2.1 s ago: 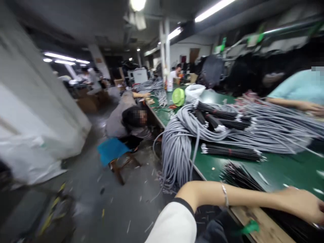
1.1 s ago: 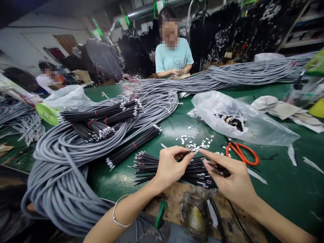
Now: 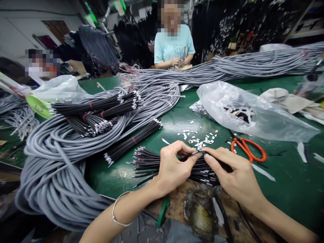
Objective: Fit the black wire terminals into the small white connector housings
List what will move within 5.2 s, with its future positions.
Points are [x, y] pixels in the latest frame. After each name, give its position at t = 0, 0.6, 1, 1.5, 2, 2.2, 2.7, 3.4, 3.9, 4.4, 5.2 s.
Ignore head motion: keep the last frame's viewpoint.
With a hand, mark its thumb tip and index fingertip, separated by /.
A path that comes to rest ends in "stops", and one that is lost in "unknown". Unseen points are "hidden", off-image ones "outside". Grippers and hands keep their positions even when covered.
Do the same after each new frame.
small dark thread snips: [222, 164] [224, 160] [225, 163] [233, 164] [222, 164] [224, 167] [222, 165] [222, 166] [225, 165] [222, 167] [225, 166]
small bunch of black wires: [189, 155] [190, 154] [192, 158] [190, 152] [187, 152] [187, 153] [188, 154] [188, 154] [187, 152] [192, 158] [186, 149]
left hand: [199, 153]/[194, 156] [201, 155]/[201, 159] [203, 159]/[206, 161] [201, 154]/[200, 154] [198, 153]/[195, 157] [198, 153]/[193, 159] [201, 153]/[191, 160] [202, 156]/[190, 161] [200, 155]/[196, 161] [202, 158]/[199, 170] [201, 151]/[196, 152]
right hand: [207, 158]/[200, 150] [209, 156]/[205, 149] [211, 157]/[207, 158] [213, 159]/[211, 162] [212, 160]/[202, 143] [210, 162]/[200, 148] [208, 157]/[201, 149] [208, 158]/[200, 152] [210, 157]/[203, 152] [220, 162]/[206, 158] [212, 162]/[208, 164]

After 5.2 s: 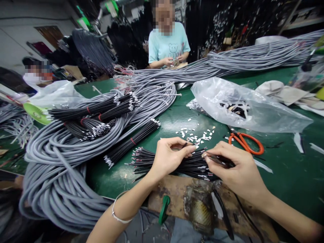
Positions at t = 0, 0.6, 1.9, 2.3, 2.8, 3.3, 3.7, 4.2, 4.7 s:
small dark thread snips: [221, 161] [219, 164] [223, 160] [220, 164] [217, 164] [214, 164] [214, 165] [218, 155] [216, 164]
small bunch of black wires: [183, 146] [182, 149] [187, 151] [188, 153] [188, 154] [189, 158] stops
left hand: [197, 148]/[193, 149] [193, 149]/[192, 148] [196, 151]/[197, 154] [195, 152]/[199, 156] [198, 154]/[200, 157] [199, 160]/[202, 160] [199, 159]/[200, 161] [203, 166]/[198, 165] [200, 163]/[202, 164]
right hand: [208, 157]/[204, 160] [211, 158]/[199, 142] [206, 153]/[200, 147] [209, 157]/[205, 145] [208, 159]/[205, 147] [215, 158]/[204, 154] [217, 160]/[203, 154] [207, 154]/[206, 159] [214, 161]/[200, 156]

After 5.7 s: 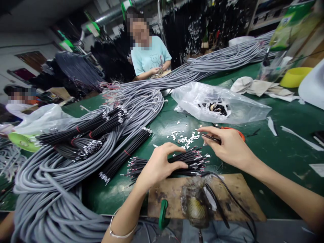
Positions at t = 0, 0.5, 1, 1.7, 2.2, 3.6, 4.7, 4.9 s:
small dark thread snips: [212, 138] [210, 140] [210, 141] [207, 145] [205, 154] [201, 155] [201, 151] [201, 151]
left hand: [187, 164]/[186, 153] [168, 156]/[174, 152] [163, 164]/[172, 156] [186, 160]/[187, 158] [186, 164]/[186, 160] [187, 166]/[192, 162] stops
right hand: [206, 140]/[196, 133] [208, 141]/[200, 138] [211, 141]/[205, 141] [211, 145]/[206, 144] [210, 153]/[206, 155] [211, 157]/[208, 157] [202, 151]/[194, 151] [201, 154]/[194, 151]

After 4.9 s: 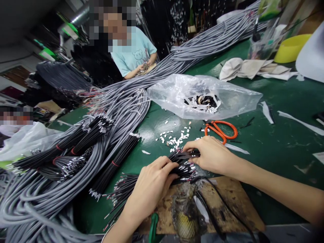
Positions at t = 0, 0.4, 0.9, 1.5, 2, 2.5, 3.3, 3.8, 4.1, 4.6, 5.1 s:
small dark thread snips: [191, 153] [188, 152] [190, 152] [195, 148] [195, 150] [195, 149] [194, 151] [195, 150] [193, 163] [195, 163] [192, 166]
left hand: [175, 173]/[179, 166] [175, 173]/[174, 170] [174, 169]/[173, 167] [176, 170]/[176, 165] [175, 170]/[174, 168] [180, 167]/[178, 161] [180, 170]/[179, 171] [178, 162]/[178, 162] [180, 158]/[177, 161] [176, 166]/[177, 158] [176, 165]/[178, 159]
right hand: [191, 156]/[183, 153] [189, 154]/[182, 152] [191, 154]/[183, 151] [194, 150]/[188, 149] [196, 150]/[189, 150] [196, 149]/[190, 149] [197, 151]/[192, 152] [197, 151]/[192, 151] [191, 163]/[186, 164] [195, 164]/[187, 167] [191, 167]/[186, 172]

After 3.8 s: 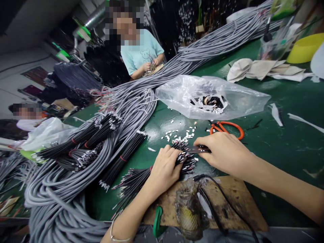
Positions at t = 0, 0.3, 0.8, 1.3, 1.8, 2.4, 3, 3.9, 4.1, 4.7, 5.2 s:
small dark thread snips: [199, 149] [198, 161] [199, 162] [196, 164] [199, 169] [185, 170] [186, 166] [204, 149] [206, 148] [200, 159] [203, 154]
loose bundle of short black wires: [157, 173] [155, 172] [154, 174] [153, 175] [153, 175] [146, 184] stops
small bunch of black wires: hidden hidden hidden hidden [174, 153] [158, 157] [166, 155] [166, 156] [166, 160] [169, 157] [166, 160]
left hand: [182, 159]/[183, 160] [185, 156]/[182, 159] [180, 163]/[182, 156] [181, 162]/[182, 157] [180, 158]/[180, 152] [162, 148]/[160, 145] [174, 154]/[170, 147] [177, 154]/[176, 162] [179, 157]/[178, 164] [180, 155]/[182, 162] [178, 156]/[175, 164]
right hand: [202, 150]/[197, 150] [196, 161]/[190, 162] [199, 163]/[191, 165] [195, 166]/[190, 170] [192, 164]/[190, 166] [188, 164]/[172, 145] [183, 169]/[180, 159] [187, 148]/[182, 147] [184, 148]/[182, 152] [193, 152]/[179, 143] [199, 151]/[187, 148]

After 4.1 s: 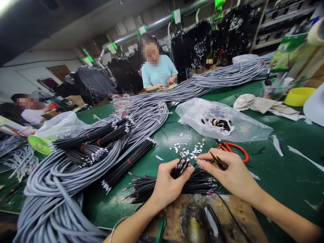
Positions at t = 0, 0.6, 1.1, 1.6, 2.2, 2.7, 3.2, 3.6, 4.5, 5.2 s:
small dark thread snips: [219, 162] [212, 172] [212, 168] [209, 180] [208, 172] [209, 175] [208, 172] [209, 170] [208, 167] [208, 172]
left hand: [192, 167]/[189, 174] [191, 166]/[192, 173] [189, 167]/[184, 174] [189, 167]/[184, 175] [188, 165]/[181, 172] [189, 167]/[179, 174] [194, 174]/[192, 182] [193, 173]/[187, 180] [193, 175]/[188, 180] [192, 169]/[191, 174]
right hand: [199, 160]/[195, 162] [205, 165]/[193, 155] [208, 166]/[197, 160] [199, 175]/[186, 164] [194, 170]/[189, 157] [195, 170]/[188, 165] [196, 170]/[192, 168] [194, 167]/[197, 175] [199, 174]/[198, 179] [196, 167]/[195, 175]

